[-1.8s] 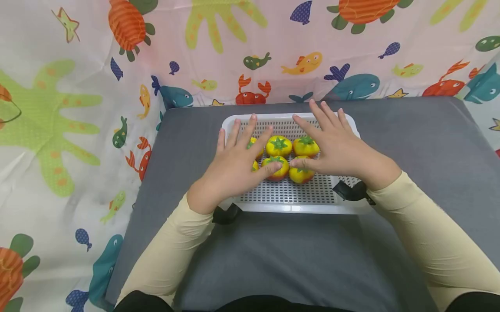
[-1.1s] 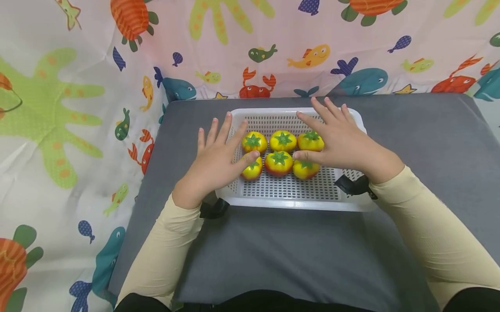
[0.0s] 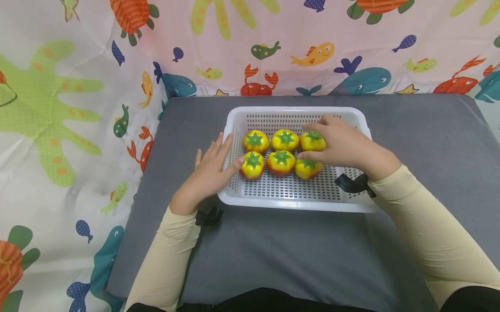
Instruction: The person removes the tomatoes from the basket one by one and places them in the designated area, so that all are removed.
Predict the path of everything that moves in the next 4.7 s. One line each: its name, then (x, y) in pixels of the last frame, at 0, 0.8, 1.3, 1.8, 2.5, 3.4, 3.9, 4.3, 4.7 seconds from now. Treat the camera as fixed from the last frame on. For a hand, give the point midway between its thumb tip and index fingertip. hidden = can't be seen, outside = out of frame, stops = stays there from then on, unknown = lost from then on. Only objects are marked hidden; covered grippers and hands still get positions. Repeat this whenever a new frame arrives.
yellow-red tomato with green top: (308, 166) (307, 164) (308, 165) (307, 169) (314, 164) (346, 140) (364, 134) (377, 130) (384, 128)
left hand: (240, 147) (239, 147) (239, 147) (238, 148) (235, 146) (235, 147) (233, 148) (228, 149) (227, 149)
right hand: (302, 145) (302, 162) (305, 166) (303, 170) (308, 164) (341, 142) (358, 133) (373, 128) (381, 126)

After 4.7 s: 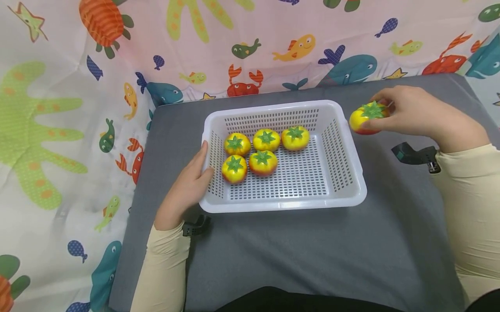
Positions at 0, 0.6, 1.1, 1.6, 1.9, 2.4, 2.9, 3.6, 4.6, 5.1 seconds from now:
yellow-red tomato with green top: (369, 118) (360, 122) (358, 126) stops
right hand: (367, 116) (359, 120) (356, 124) (357, 123) (357, 122) (357, 119) (354, 109) (334, 104) (304, 113) (294, 120)

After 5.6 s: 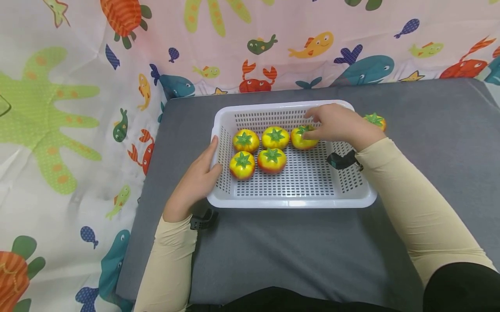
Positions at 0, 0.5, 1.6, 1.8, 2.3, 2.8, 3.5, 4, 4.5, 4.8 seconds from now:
yellow-red tomato with green top: (305, 137) (304, 137) (305, 137) (304, 137) (306, 136) (312, 132) (340, 110) (370, 99) (393, 102) (404, 106)
right hand: (304, 129) (304, 134) (303, 138) (303, 139) (305, 138) (309, 134) (339, 112) (368, 102) (392, 105) (402, 108)

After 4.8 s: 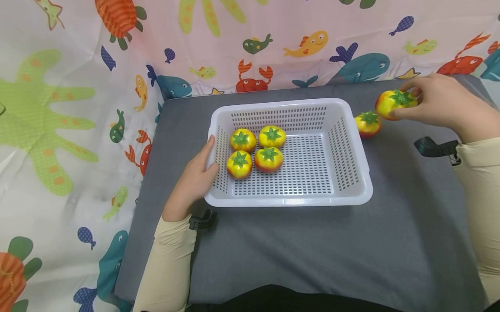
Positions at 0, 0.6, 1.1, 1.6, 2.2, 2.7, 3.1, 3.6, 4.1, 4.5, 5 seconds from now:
yellow-red tomato with green top: (396, 104) (405, 114) (400, 121) stops
right hand: (397, 106) (405, 116) (398, 122) (400, 120) (407, 116) (394, 108) (376, 103) (352, 106) (342, 107) (329, 104) (310, 103)

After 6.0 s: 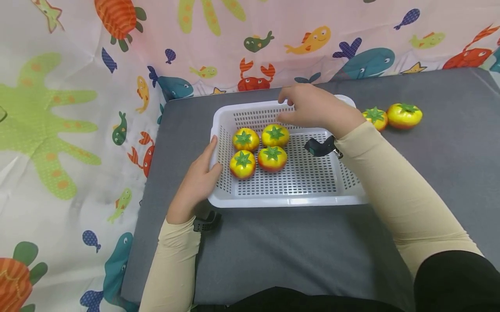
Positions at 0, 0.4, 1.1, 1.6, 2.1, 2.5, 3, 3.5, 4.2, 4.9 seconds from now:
yellow-red tomato with green top: (273, 159) (273, 159) (273, 159) (273, 159) (271, 159) (272, 159) (273, 160) (272, 155) (274, 148) (285, 146)
right hand: (280, 114) (269, 126) (266, 144) (270, 151) (271, 156) (273, 159) (274, 161) (274, 156) (277, 151) (287, 149)

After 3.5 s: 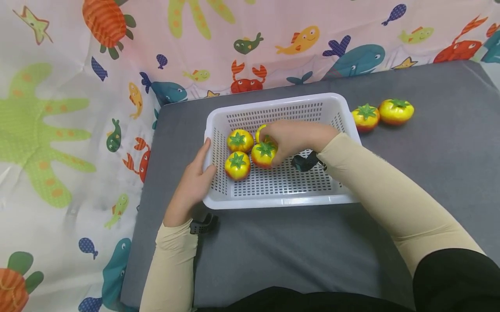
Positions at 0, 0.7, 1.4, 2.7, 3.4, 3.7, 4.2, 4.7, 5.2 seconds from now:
yellow-red tomato with green top: (265, 155) (267, 149) (277, 146) (347, 112) (389, 114) (385, 127) (377, 139) stops
right hand: (267, 156) (270, 151) (280, 149) (351, 114) (393, 118) (390, 130) (378, 141) (373, 145) (374, 144)

